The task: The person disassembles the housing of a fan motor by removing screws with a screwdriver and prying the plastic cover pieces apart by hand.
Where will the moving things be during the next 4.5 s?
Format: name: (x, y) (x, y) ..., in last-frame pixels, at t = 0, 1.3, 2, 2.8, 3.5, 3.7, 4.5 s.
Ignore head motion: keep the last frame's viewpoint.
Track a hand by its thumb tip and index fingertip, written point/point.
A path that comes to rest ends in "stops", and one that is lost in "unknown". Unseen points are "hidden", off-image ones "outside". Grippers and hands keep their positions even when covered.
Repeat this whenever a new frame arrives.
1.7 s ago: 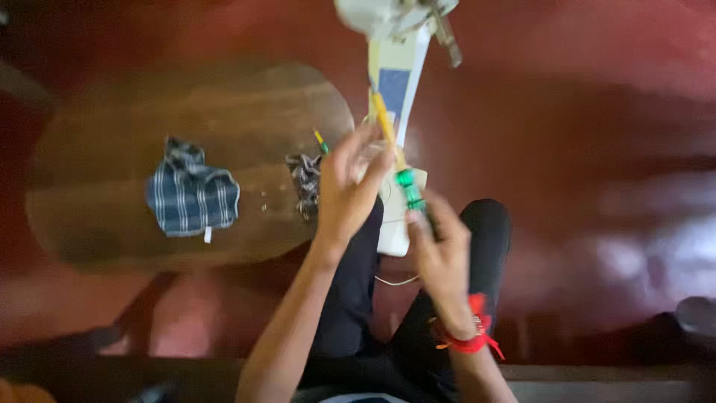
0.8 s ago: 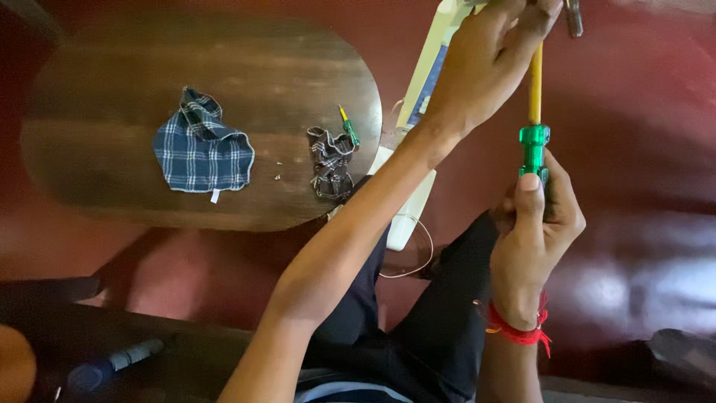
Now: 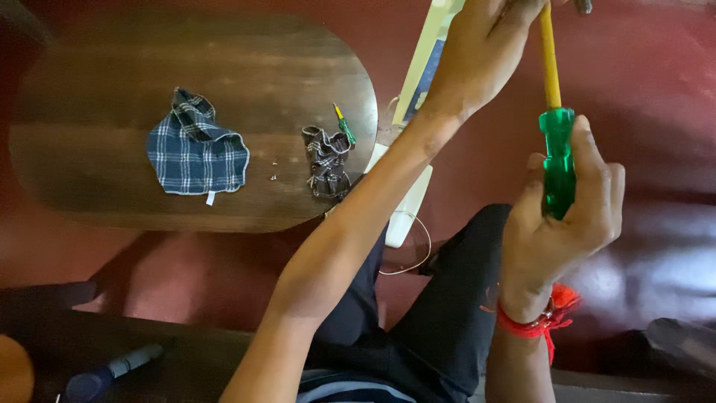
large screwdriver with green handle and yellow shaft: (554, 101) (552, 121) (555, 127) (550, 131) (547, 121) (584, 122) (590, 120)
cream pedestal fan motor housing: hidden (475, 2) outside outside outside outside outside
left hand: outside/(551, 8) (532, 3)/(540, 29) (533, 3)/(547, 13) outside outside outside outside
right hand: (542, 163)/(582, 129) (534, 175)/(576, 147) (538, 175)/(580, 149) (609, 184)/(563, 159) (591, 187)/(549, 170) (566, 182)/(589, 173) (620, 186)/(640, 178)

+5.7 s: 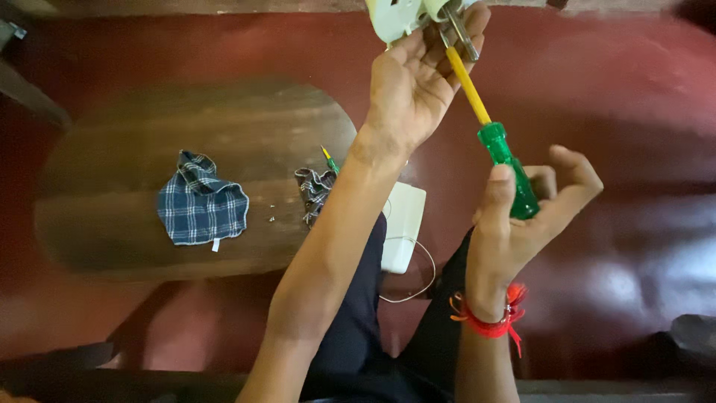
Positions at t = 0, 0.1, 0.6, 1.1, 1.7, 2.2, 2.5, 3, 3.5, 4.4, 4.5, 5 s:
large screwdriver with green handle and yellow shaft: (487, 123) (485, 123) (474, 138) (522, 169) (520, 171) (516, 171) (513, 172) (412, 189) (309, 218) (276, 230) stops
cream pedestal fan motor housing: (408, 13) (407, 16) (418, 16) (412, 24) (412, 24) (412, 24) (412, 24) (412, 24) (412, 24) (412, 24) (412, 24) outside
small metal screw: hidden hidden (416, 38) hidden hidden hidden hidden (322, 204) (277, 224) (263, 237) stops
left hand: (414, 30)/(453, 7) (413, 24)/(455, 6) (415, 41)/(455, 18) (438, 49)/(435, 45) (425, 27)/(439, 35) (425, 40)/(435, 42) (419, 52)/(429, 57) (328, 202)/(328, 201) (281, 229)/(275, 229) (330, 167)/(321, 156) (355, 130)/(337, 109) (420, 75)/(381, 64)
right hand: (524, 163)/(540, 151) (525, 169)/(543, 149) (500, 172)/(524, 172) (567, 211)/(557, 213) (561, 211)/(551, 216) (555, 212)/(544, 216) (552, 212)/(541, 216) (423, 214)/(411, 204) (306, 242)/(310, 242) (377, 150)/(374, 148) (432, 91)/(433, 82) (479, 39)/(510, 16)

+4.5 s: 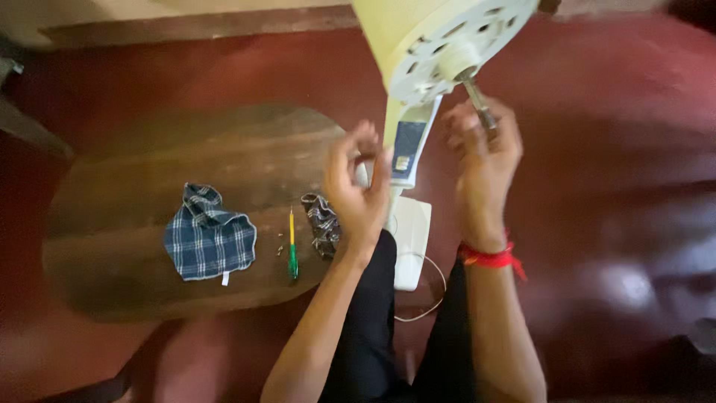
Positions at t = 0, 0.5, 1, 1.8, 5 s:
cream pedestal fan motor housing: (439, 39) (462, 26) (466, 29) (474, 21) (459, 16)
left hand: (388, 154)/(371, 134) (457, 103)/(419, 92) (461, 110)/(417, 92) (486, 99)/(440, 80) (461, 3)/outside
right hand: (467, 116)/(467, 106) (521, 70)/(552, 46) (518, 79)/(545, 53) (521, 56)/(592, 12) (488, 9)/(490, 19)

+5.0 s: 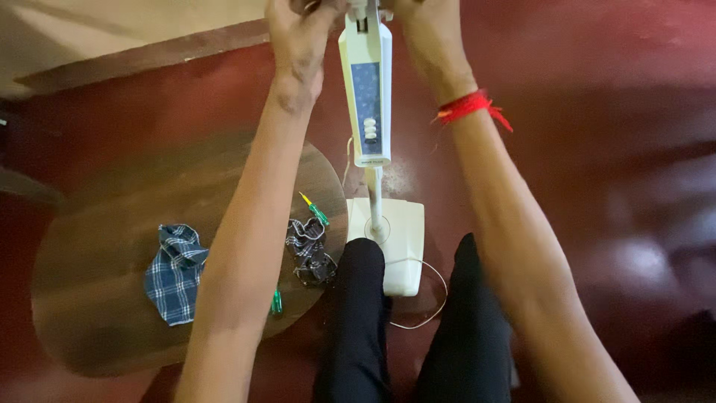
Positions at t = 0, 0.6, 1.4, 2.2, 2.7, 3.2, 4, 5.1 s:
cream pedestal fan motor housing: (360, 3) (337, 15) (331, 48) (340, 42) (338, 47) (340, 53) (328, 48) (298, 27)
left hand: outside (337, 48)/(320, 30) (357, 134)/(313, 107) (358, 122)/(319, 101) (356, 115)/(298, 110) (367, 124)/(281, 94) (342, 112)/(277, 105) outside
right hand: outside/(385, 0) (365, 38)/(379, 12) (373, 114)/(398, 84) (376, 111)/(385, 61) (391, 85)/(435, 18) (369, 118)/(421, 32) (368, 99)/(414, 24) (327, 97)/(315, 34)

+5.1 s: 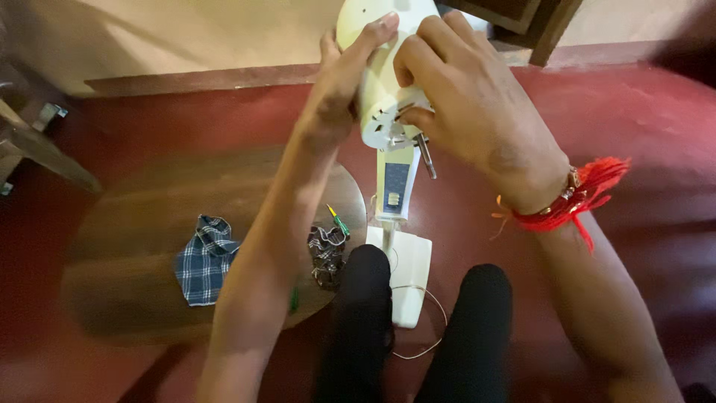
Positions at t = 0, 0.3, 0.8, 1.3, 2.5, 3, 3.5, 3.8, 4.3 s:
cream pedestal fan motor housing: (386, 67) (387, 66) (408, 32) (401, 27) (425, 66) (418, 79) (434, 81) (432, 91) (426, 90)
left hand: (388, 18)/(372, 15) (396, 17)/(369, 12) (391, 9)/(361, 8) (386, 6)/(348, 13) (419, 113)/(390, 103) (398, 137)/(385, 130) (390, 143)/(369, 115) (397, 144)/(384, 130) (393, 158)/(391, 142)
right hand: (399, 119)/(409, 74) (407, 116)/(415, 80) (383, 101)/(372, 79) (385, 98)/(379, 82) (413, 73)/(427, 21) (416, 71)/(428, 50) (482, 94)/(487, 80) (426, 156)/(486, 121) (403, 143)/(486, 96)

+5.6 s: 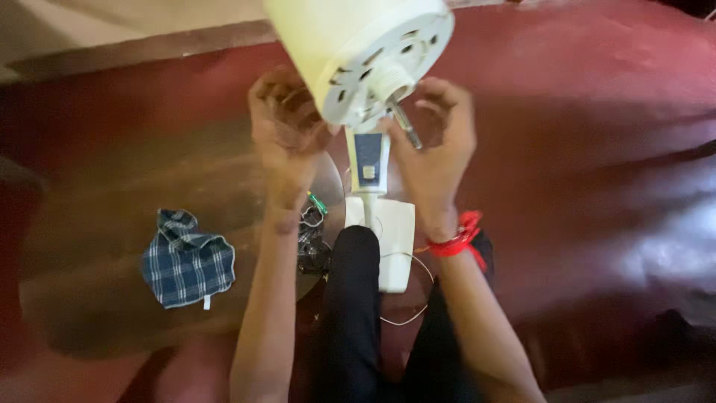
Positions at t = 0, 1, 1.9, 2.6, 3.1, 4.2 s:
large screwdriver with green handle and yellow shaft: hidden (281, 258) (359, 198) (360, 199) (359, 198) (400, 180)
cream pedestal fan motor housing: (358, 47) (392, 65) (382, 68) (382, 73) (380, 75) (440, 46)
left hand: (340, 121)/(304, 92) (282, 274)/(274, 272) (349, 122)/(353, 113) (358, 125)/(351, 110) (355, 125)/(349, 110) (402, 110)/(413, 90)
right hand: (389, 111)/(422, 81) (321, 288)/(320, 277) (353, 213)/(348, 185) (358, 212)/(349, 184) (355, 213)/(348, 183) (389, 193)/(389, 160)

